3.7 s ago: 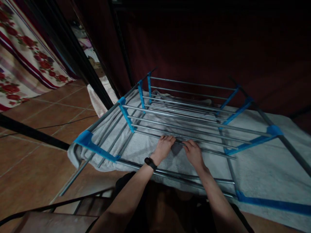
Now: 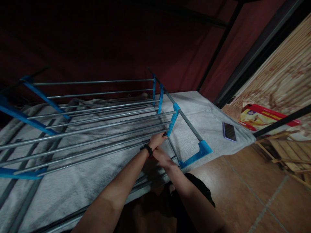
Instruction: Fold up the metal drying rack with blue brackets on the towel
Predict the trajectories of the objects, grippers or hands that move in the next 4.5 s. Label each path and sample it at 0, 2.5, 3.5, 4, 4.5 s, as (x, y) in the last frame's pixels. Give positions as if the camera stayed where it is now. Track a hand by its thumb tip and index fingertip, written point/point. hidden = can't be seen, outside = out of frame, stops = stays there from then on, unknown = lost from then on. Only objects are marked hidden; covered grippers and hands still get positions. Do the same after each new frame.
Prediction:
left hand: (167, 138)/(168, 134) (153, 147)/(157, 139) (35, 187)/(43, 173) (39, 189)/(48, 172) (43, 185)/(50, 177)
right hand: (151, 147)/(147, 151) (163, 146)/(165, 141) (91, 165)/(83, 164) (92, 164)/(85, 164) (93, 164)/(86, 163)

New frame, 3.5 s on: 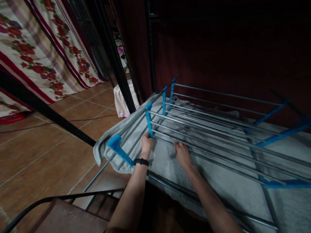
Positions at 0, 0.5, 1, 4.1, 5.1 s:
metal rack with blue brackets: (202, 127) (204, 130) (204, 130) (214, 134) (213, 138)
silver metal rod: (192, 193) (192, 193) (192, 193) (192, 193) (194, 186)
silver metal rod: (192, 199) (192, 199) (192, 199) (192, 199) (194, 190)
left hand: (152, 140)/(156, 134) (153, 143)/(157, 135) (154, 141)/(156, 139) (163, 150)/(161, 140) (152, 185)/(156, 178)
right hand: (177, 149)/(172, 144) (178, 148)/(173, 144) (179, 149)/(174, 145) (263, 193)/(269, 182) (214, 204)/(207, 194)

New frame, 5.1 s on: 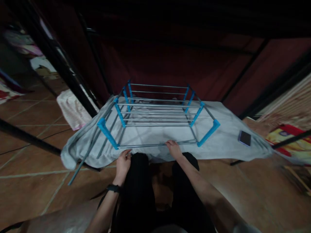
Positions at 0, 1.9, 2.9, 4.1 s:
silver metal rod: (157, 146) (159, 147) (175, 151) (210, 134)
left hand: (130, 154)/(132, 150) (142, 152)/(141, 149) (149, 152)/(150, 147) (191, 146)/(195, 144)
right hand: (168, 147)/(165, 145) (167, 145)/(166, 145) (195, 159)/(193, 157) (201, 144)/(199, 143)

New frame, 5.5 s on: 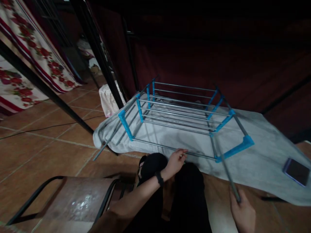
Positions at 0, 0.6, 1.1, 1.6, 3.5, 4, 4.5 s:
silver metal rod: (225, 165) (184, 163) (182, 155) (181, 150) (174, 141) stops
left hand: (187, 157)/(190, 153) (143, 138)/(145, 137) (141, 137)/(142, 137) (132, 142)/(130, 139) (200, 152)/(198, 156) (225, 159)/(219, 158) (224, 158)/(220, 159)
right hand: (230, 193)/(229, 184) (177, 162)/(179, 163) (174, 152)/(174, 151) (175, 149)/(174, 147) (173, 143)/(171, 141) (223, 168)/(223, 161) (227, 159)/(225, 152)

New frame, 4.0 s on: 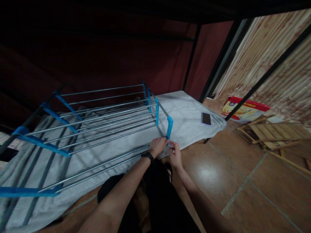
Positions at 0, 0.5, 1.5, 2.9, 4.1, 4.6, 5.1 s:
metal rack with blue brackets: (116, 124) (115, 124) (112, 123) (110, 124) (101, 127) (101, 132) (101, 132)
silver metal rod: (119, 157) (117, 158) (115, 158) (112, 159) (107, 161) (111, 163) (117, 160)
left hand: (168, 142)/(165, 144) (167, 142)/(166, 143) (166, 141)/(165, 142) (165, 141)/(167, 139) (165, 142)/(165, 139) (122, 176)/(127, 168) (83, 192)/(84, 187)
right hand: (169, 150)/(168, 144) (168, 141)/(167, 136) (168, 139)/(167, 139) (167, 140)/(164, 141) (167, 141)/(165, 140) (169, 150)/(169, 143) (132, 167)/(125, 165)

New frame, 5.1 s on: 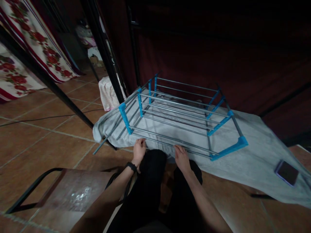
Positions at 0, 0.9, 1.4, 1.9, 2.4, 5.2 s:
left hand: (144, 143)/(146, 141) (141, 134)/(140, 135) (130, 138)/(129, 133) (131, 136)/(132, 132) (132, 136)/(133, 134) (208, 155)/(213, 154)
right hand: (177, 153)/(172, 147) (167, 146)/(165, 143) (166, 146)/(163, 143) (167, 147)/(164, 144) stops

